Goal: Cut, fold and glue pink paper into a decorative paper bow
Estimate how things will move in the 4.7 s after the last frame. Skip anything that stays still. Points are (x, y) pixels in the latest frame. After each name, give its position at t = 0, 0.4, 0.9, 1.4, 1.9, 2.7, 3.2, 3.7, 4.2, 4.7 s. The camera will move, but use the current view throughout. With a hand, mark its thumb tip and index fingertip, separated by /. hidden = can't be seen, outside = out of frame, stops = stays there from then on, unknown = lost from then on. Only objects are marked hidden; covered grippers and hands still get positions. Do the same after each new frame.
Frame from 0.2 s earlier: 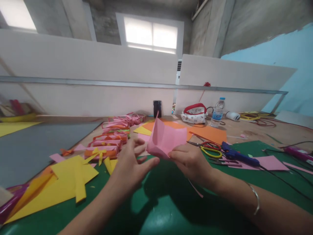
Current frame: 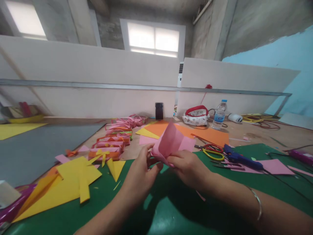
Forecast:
creased pink paper sheet: (170, 144) (176, 150) (170, 150) (170, 146) (173, 144) (184, 147) (184, 146) (177, 151) (187, 152) (159, 131)
left hand: (164, 164)/(160, 147) (164, 163)/(167, 151) (164, 158)/(172, 157) (167, 159)/(173, 160) (172, 165)/(176, 163) (177, 174)/(184, 169) (177, 173)/(182, 173) (174, 167)/(179, 173) (170, 172)/(176, 171) (157, 148)/(159, 146)
right hand: (172, 167)/(167, 166) (175, 170)/(161, 171) (173, 170)/(164, 177) (171, 166)/(168, 165) (168, 167)/(165, 165) (169, 170)/(170, 166) (168, 168)/(174, 166) (169, 163)/(170, 145) (175, 163)/(169, 167) (178, 147)/(182, 139)

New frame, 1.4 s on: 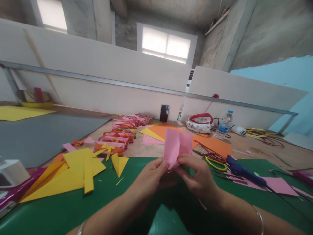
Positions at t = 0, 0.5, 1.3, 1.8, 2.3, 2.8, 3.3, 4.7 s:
creased pink paper sheet: (177, 149) (180, 147) (191, 152) (191, 151) (184, 155) (194, 157) (167, 133) (163, 140)
left hand: (173, 161)/(179, 163) (179, 167)/(182, 167) (182, 178)/(189, 173) (183, 177)/(186, 178) (179, 170)/(183, 177) (175, 175)/(180, 175) (164, 149)/(166, 148) (167, 153)/(166, 152)
right hand: (177, 169)/(174, 167) (174, 170)/(171, 167) (174, 173)/(175, 169) (174, 171)/(179, 169) (175, 165)/(178, 148) (183, 166)/(177, 169) (186, 151)/(189, 144) (182, 157)/(186, 152)

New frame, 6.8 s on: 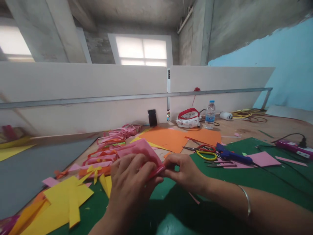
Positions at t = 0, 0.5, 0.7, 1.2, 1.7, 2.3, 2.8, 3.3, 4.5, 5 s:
creased pink paper sheet: (144, 155) (143, 155) (144, 153) (147, 154) (149, 154) (153, 158) (151, 156) (152, 158) (152, 160) (153, 161)
left hand: (161, 175)/(154, 169) (158, 168)/(152, 171) (157, 166)/(153, 168) (157, 163)/(151, 166) (155, 163)/(150, 164) (156, 163)/(154, 168) (157, 166)/(154, 168) (156, 166)/(154, 159) (155, 169)/(152, 162) (161, 168)/(156, 162)
right hand: (159, 174)/(163, 175) (161, 172)/(159, 173) (160, 170)/(160, 170) (160, 165)/(163, 166) (161, 167)/(159, 166) (162, 172)/(161, 173) (161, 173)/(160, 172) (161, 177)/(159, 178) (162, 170)/(158, 167) (159, 170)/(158, 171)

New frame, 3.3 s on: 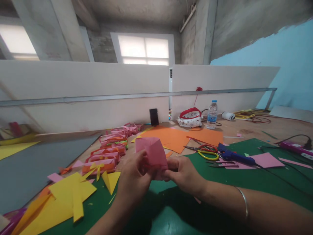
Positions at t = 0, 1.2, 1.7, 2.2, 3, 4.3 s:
right hand: (163, 175)/(160, 177) (164, 168)/(160, 166) (160, 168)/(160, 170) (165, 154)/(168, 164) (166, 150)/(171, 162) (169, 165)/(169, 170)

